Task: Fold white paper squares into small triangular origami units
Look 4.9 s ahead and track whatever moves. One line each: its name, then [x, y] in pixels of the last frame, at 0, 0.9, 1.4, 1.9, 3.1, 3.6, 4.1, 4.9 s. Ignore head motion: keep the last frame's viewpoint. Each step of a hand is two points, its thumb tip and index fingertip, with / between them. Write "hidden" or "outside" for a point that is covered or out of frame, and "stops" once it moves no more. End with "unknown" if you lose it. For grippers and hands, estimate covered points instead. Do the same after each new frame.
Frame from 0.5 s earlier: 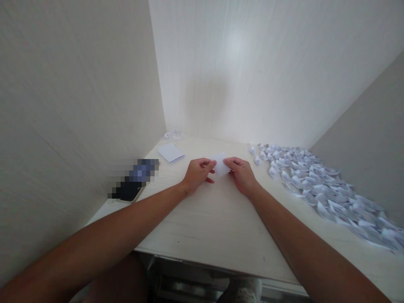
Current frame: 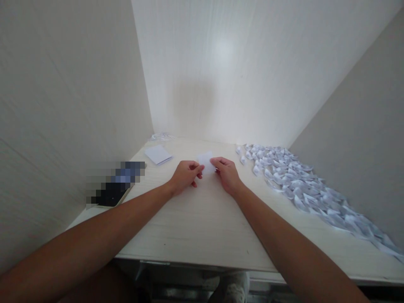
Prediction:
small white paper sheet: [206, 164] [209, 162] [207, 160] [207, 154] [206, 158] stops
left hand: [207, 167]/[204, 172] [204, 169]/[208, 163] [206, 166]/[206, 163] [205, 162]/[203, 159] [206, 160]/[202, 153] [206, 160]/[202, 154] [207, 161]/[202, 155] [205, 158]/[201, 158]
right hand: [211, 159]/[211, 162] [213, 160]/[214, 163] [214, 158]/[214, 157] [210, 161]/[209, 160] [208, 157]/[210, 153] [208, 157]/[209, 153] stops

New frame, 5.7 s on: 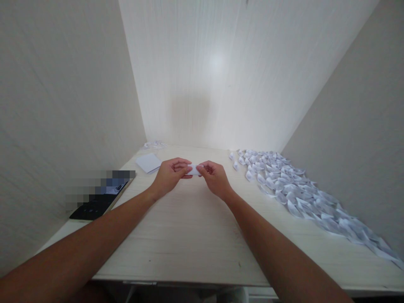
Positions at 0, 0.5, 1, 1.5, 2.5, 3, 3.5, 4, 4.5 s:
left hand: [195, 168]/[191, 164] [196, 170]/[193, 167] [195, 172]/[193, 167] [197, 172]/[193, 176] [195, 168]/[194, 169] [195, 167]/[194, 169] [194, 166]/[192, 170] [196, 171]/[195, 175] [200, 175]/[196, 182]

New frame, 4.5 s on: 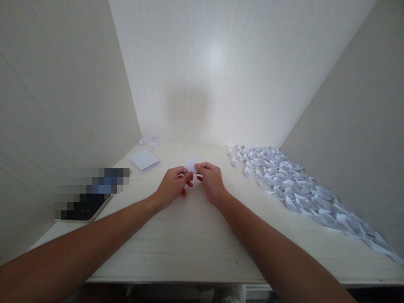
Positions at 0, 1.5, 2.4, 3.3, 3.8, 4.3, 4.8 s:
small white paper sheet: [191, 165] [197, 175] [196, 171] [197, 180] [194, 186] [195, 192] [193, 195]
left hand: [197, 172]/[193, 179] [194, 168]/[191, 166] [194, 165]/[193, 163] [195, 172]/[189, 176] [190, 180]/[190, 180] [191, 183]/[192, 180] [193, 185]/[190, 185]
right hand: [195, 164]/[197, 169] [193, 166]/[198, 172] [197, 160]/[190, 168] [193, 173]/[195, 168] [194, 181]/[193, 182] [196, 187]/[194, 188] [197, 193]/[196, 194]

